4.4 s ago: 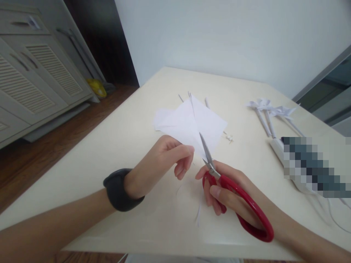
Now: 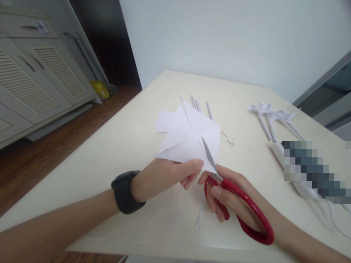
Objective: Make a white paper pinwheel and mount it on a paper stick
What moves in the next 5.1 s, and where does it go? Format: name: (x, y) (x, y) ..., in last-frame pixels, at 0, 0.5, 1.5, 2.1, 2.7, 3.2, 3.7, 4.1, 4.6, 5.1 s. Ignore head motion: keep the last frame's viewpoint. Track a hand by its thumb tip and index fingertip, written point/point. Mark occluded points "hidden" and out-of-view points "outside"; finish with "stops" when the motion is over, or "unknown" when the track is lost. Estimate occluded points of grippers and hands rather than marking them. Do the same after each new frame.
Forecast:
creased white paper square: (195, 136) (196, 138) (199, 140) (200, 140) (199, 139) (204, 143) (203, 144) (204, 145) stops
left hand: (201, 163)/(186, 187) (200, 155)/(187, 178) (203, 160)/(191, 181) (204, 161)/(190, 184) (201, 153)/(186, 177) (202, 157)/(186, 181) (203, 158)/(185, 183) (203, 161)/(184, 186) (205, 161)/(186, 187) (206, 162)/(187, 188)
right hand: (210, 188)/(207, 191) (213, 191)/(207, 189) (211, 183)/(207, 201) (212, 182)/(197, 188) (212, 180)/(197, 186) (214, 179)/(194, 186) (213, 179)/(201, 195) (214, 179)/(194, 188) (213, 180)/(202, 193) (214, 178)/(201, 194)

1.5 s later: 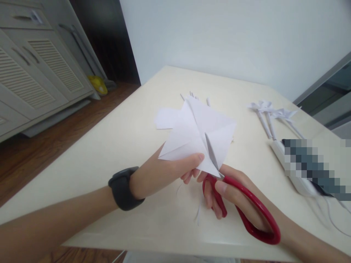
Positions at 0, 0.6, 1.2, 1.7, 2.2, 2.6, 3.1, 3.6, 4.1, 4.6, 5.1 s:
creased white paper square: (200, 136) (201, 136) (200, 135) (205, 139) (204, 140) (205, 142) (206, 143) (207, 144) (204, 140) (189, 127) (205, 156)
red-handled scissors: (224, 180) (224, 181) (224, 179) (225, 179) (224, 179) (225, 178) (224, 177) (224, 178) (224, 178) (227, 166) (231, 164)
left hand: (204, 157)/(191, 177) (205, 157)/(190, 181) (202, 150)/(187, 174) (203, 154)/(187, 178) (204, 155)/(185, 179) (204, 158)/(184, 183) (206, 158)/(186, 183) (207, 159)/(187, 185) (205, 154)/(186, 178) (177, 136)/(170, 148) (206, 162)/(202, 168)
right hand: (212, 180)/(208, 198) (213, 178)/(197, 184) (212, 177)/(197, 183) (215, 176)/(194, 182) (214, 175)/(202, 191) (215, 176)/(195, 185) (215, 177)/(202, 190) (215, 175)/(202, 190) (215, 176)/(203, 187) (228, 161)/(212, 177) (219, 175)/(221, 179)

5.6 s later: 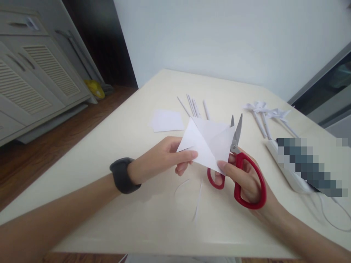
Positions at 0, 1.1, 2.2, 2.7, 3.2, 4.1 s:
creased white paper square: (206, 142) (177, 114) (189, 121) (188, 122) (187, 121) (190, 127)
red-handled scissors: (235, 159) (219, 176) (217, 178) stops
left hand: (200, 155)/(187, 170) (181, 135)/(167, 150) (190, 145)/(173, 165) (191, 146)/(174, 168) (191, 145)/(175, 167) (192, 148)/(176, 169)
right hand: (219, 163)/(219, 165) (214, 182)/(201, 179) (208, 191)/(197, 181) (205, 186)/(196, 181) (206, 186)/(197, 182) (212, 183)/(200, 187)

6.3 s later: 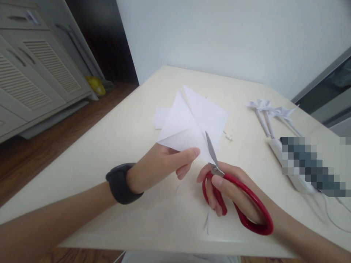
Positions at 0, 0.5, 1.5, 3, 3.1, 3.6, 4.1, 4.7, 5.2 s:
creased white paper square: (196, 126) (198, 129) (200, 132) (204, 136) (204, 135) (204, 135) (204, 137) stops
left hand: (199, 150)/(180, 173) (201, 154)/(180, 176) (202, 157)/(180, 179) (203, 161)/(182, 184) (204, 161)/(181, 184) (203, 162)/(181, 184) (204, 162)/(183, 183) (204, 163)/(182, 183) (203, 165)/(180, 184)
right hand: (211, 176)/(199, 182) (215, 181)/(209, 192) (213, 177)/(204, 188) (213, 179)/(206, 199) (213, 178)/(204, 194) (212, 176)/(201, 190) (212, 178)/(204, 199) (211, 180)/(204, 191) (210, 182)/(200, 187)

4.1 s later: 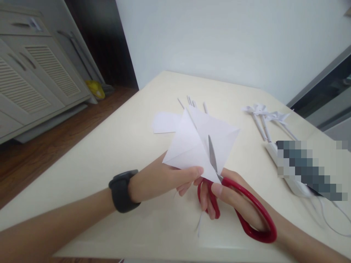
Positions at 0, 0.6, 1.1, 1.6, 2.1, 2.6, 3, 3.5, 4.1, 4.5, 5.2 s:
right hand: (210, 183)/(202, 205) (209, 186)/(202, 197) (208, 188)/(198, 193) (210, 185)/(198, 190) (208, 187)/(199, 191) (208, 182)/(203, 195) (208, 183)/(189, 191) (208, 182)/(207, 199) (209, 182)/(214, 206) (209, 182)/(214, 207) (212, 182)/(207, 196)

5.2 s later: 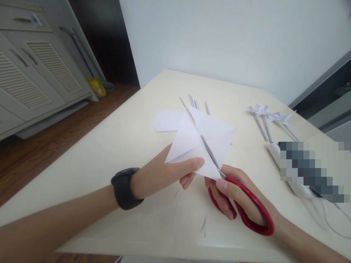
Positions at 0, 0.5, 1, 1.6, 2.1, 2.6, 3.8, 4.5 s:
creased white paper square: (201, 142) (201, 142) (204, 144) (207, 148) (207, 149) (207, 149) (203, 166) (207, 161)
red-handled scissors: (225, 180) (227, 181) (227, 182) (225, 181) (225, 181) (225, 182) (238, 161) (239, 161)
left hand: (205, 159)/(184, 184) (205, 160)/(185, 182) (204, 161)/(184, 184) (207, 167)/(185, 190) (207, 168)/(187, 191) (207, 168)/(187, 191) (189, 168)/(181, 174) (210, 166)/(210, 146)
right hand: (215, 180)/(209, 194) (225, 178)/(211, 194) (243, 178)/(214, 204) (221, 179)/(242, 217) (219, 177)/(233, 212) (219, 178)/(230, 214) (232, 152)/(220, 165) (222, 172)/(224, 181)

